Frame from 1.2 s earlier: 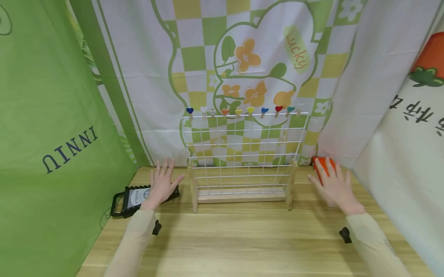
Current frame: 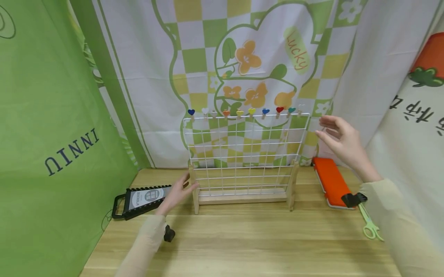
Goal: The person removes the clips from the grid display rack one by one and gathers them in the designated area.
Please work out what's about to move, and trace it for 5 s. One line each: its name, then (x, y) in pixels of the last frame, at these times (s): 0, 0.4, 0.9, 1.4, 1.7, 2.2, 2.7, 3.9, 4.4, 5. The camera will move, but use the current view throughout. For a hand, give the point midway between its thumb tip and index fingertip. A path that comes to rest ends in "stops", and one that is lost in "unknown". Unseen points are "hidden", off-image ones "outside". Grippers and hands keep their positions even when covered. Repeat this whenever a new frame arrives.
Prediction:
right hand: (319, 125) (315, 108) (303, 96) (286, 95) (267, 97) (240, 103) (220, 108) (194, 114) (195, 113) (200, 104)

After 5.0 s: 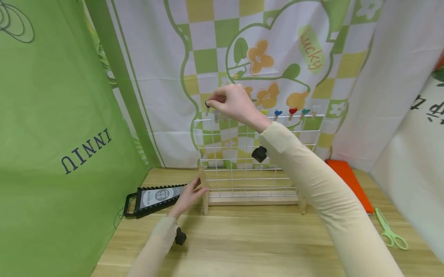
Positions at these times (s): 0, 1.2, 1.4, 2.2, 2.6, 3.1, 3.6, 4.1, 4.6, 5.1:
dark blue heart clip: (207, 107) (225, 162) (229, 174) (225, 212) (223, 220) stops
right hand: (211, 105) (229, 159) (231, 173) (228, 210) (226, 216) (225, 218) (225, 216) (229, 194) (228, 146) (221, 115)

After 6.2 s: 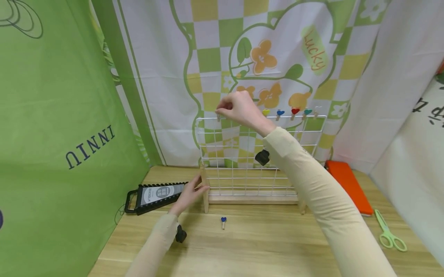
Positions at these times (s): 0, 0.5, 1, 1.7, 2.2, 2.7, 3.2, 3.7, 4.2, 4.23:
white heart clip: (219, 115) (219, 115) (220, 109) (228, 131) (232, 169) (231, 201) (232, 217) (231, 221) stops
right hand: (220, 112) (220, 111) (222, 106) (231, 129) (234, 166) (234, 199) (234, 214) stops

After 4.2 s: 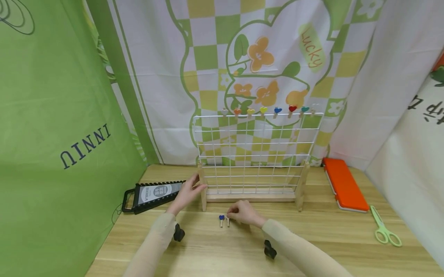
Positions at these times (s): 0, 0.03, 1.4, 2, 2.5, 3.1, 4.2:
white heart clip: (225, 112) (225, 112) (225, 112) (225, 112) (224, 112) (224, 108) (236, 172)
right hand: (230, 214) (230, 214) (234, 125) (229, 110) (226, 112) (227, 106) (238, 170)

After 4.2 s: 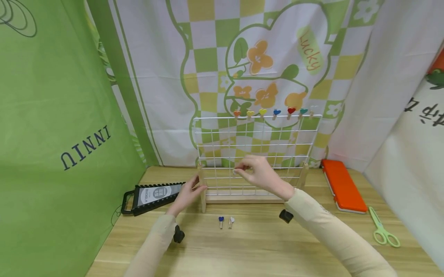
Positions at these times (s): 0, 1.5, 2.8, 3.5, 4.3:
white heart clip: (235, 173) (238, 221) stops
right hand: (238, 171) (241, 217) (244, 167) (241, 112) (238, 113)

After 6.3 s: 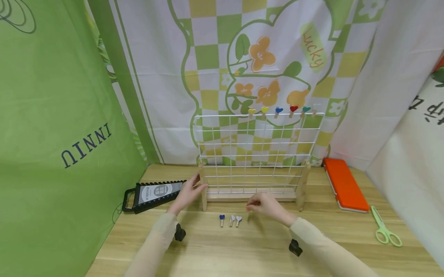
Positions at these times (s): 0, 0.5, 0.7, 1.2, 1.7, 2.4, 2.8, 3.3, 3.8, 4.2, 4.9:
orange heart clip: (248, 209) (245, 220) stops
yellow heart clip: (252, 112) (252, 112) (252, 112) (252, 112) (252, 112) (252, 112) (252, 112) (251, 114) (251, 114) (251, 113) (258, 157)
right hand: (250, 206) (247, 214) (247, 214) (247, 213) (249, 193) (259, 118) (255, 109) (253, 110) (254, 110) (255, 111) (261, 154)

